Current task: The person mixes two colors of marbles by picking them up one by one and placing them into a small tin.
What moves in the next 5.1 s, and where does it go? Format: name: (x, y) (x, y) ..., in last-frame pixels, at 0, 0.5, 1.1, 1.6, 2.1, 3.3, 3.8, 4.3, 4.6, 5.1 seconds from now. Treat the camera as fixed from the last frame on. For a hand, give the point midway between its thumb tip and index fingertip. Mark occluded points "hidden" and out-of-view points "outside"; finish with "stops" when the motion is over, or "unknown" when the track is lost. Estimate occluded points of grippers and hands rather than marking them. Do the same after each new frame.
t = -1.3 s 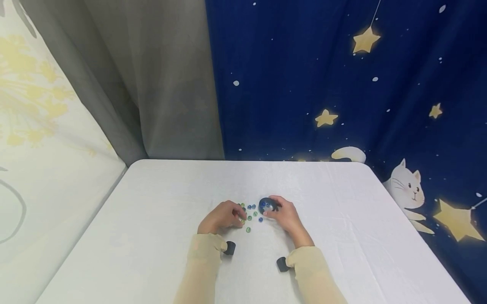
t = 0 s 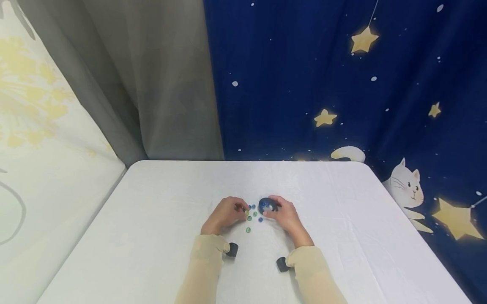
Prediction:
green glass marble: (247, 213) (252, 208) (258, 204) (262, 203) hidden hidden hidden hidden hidden hidden
green glass marble: (248, 230) (248, 230) (248, 230) (248, 230) (248, 230) (248, 230) (248, 230) (249, 230) (249, 228) (253, 221)
left hand: (243, 214) (247, 209) (254, 205) (257, 204) (257, 205) (245, 226) (244, 231) (243, 231) (245, 228) (248, 223)

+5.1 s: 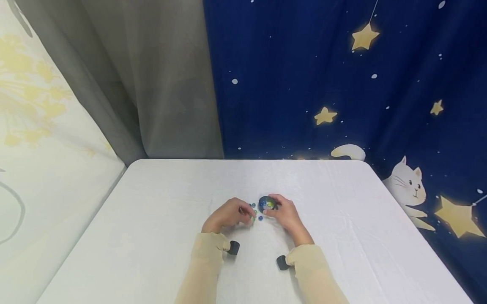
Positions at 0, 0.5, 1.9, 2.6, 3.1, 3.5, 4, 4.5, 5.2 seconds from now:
green glass marble: (253, 219) (256, 207) (260, 202) hidden hidden hidden hidden hidden hidden
blue glass marble: (260, 218) (260, 218) (260, 218) (260, 218) (260, 218) (260, 218) (260, 217) (259, 215) (258, 204)
left hand: (248, 221) (251, 208) (257, 202) (253, 208) (253, 217) (255, 219) (256, 218) (255, 217) (254, 207)

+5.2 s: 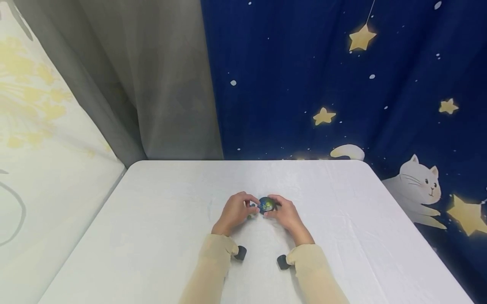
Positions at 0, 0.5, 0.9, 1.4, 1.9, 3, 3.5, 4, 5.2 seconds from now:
green glass marble: hidden hidden hidden (249, 217) (249, 217) (249, 216) (249, 213) (250, 204) (260, 201)
left hand: (254, 208) (257, 202) (256, 202) (248, 206) (246, 214) (245, 218) (245, 214) (245, 205) (256, 201)

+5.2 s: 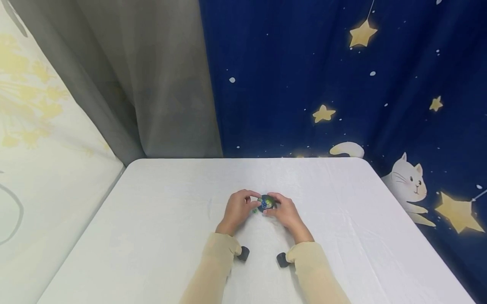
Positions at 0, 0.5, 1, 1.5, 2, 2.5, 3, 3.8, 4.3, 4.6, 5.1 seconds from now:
green glass marble: (254, 210) (254, 210) (254, 210) (254, 210) (254, 210) (254, 209) (254, 208) (254, 201) (257, 198) (260, 199) hidden
left hand: (256, 200) (255, 202) (249, 202) (250, 208) (250, 210) (250, 211) (249, 209) (249, 201) (253, 198) stops

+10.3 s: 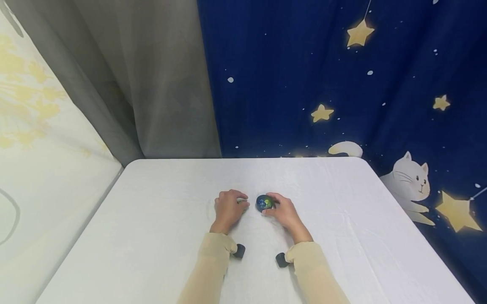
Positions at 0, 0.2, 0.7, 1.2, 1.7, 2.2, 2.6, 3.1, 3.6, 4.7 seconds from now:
blue glass marble: (247, 202) (247, 202) (247, 202) (247, 201) (248, 198) (251, 197) (255, 196) (259, 197) hidden hidden
left hand: (243, 201) (243, 202) (242, 203) (243, 202) (244, 198) (247, 197) (250, 197) (255, 197) (250, 196) (241, 207)

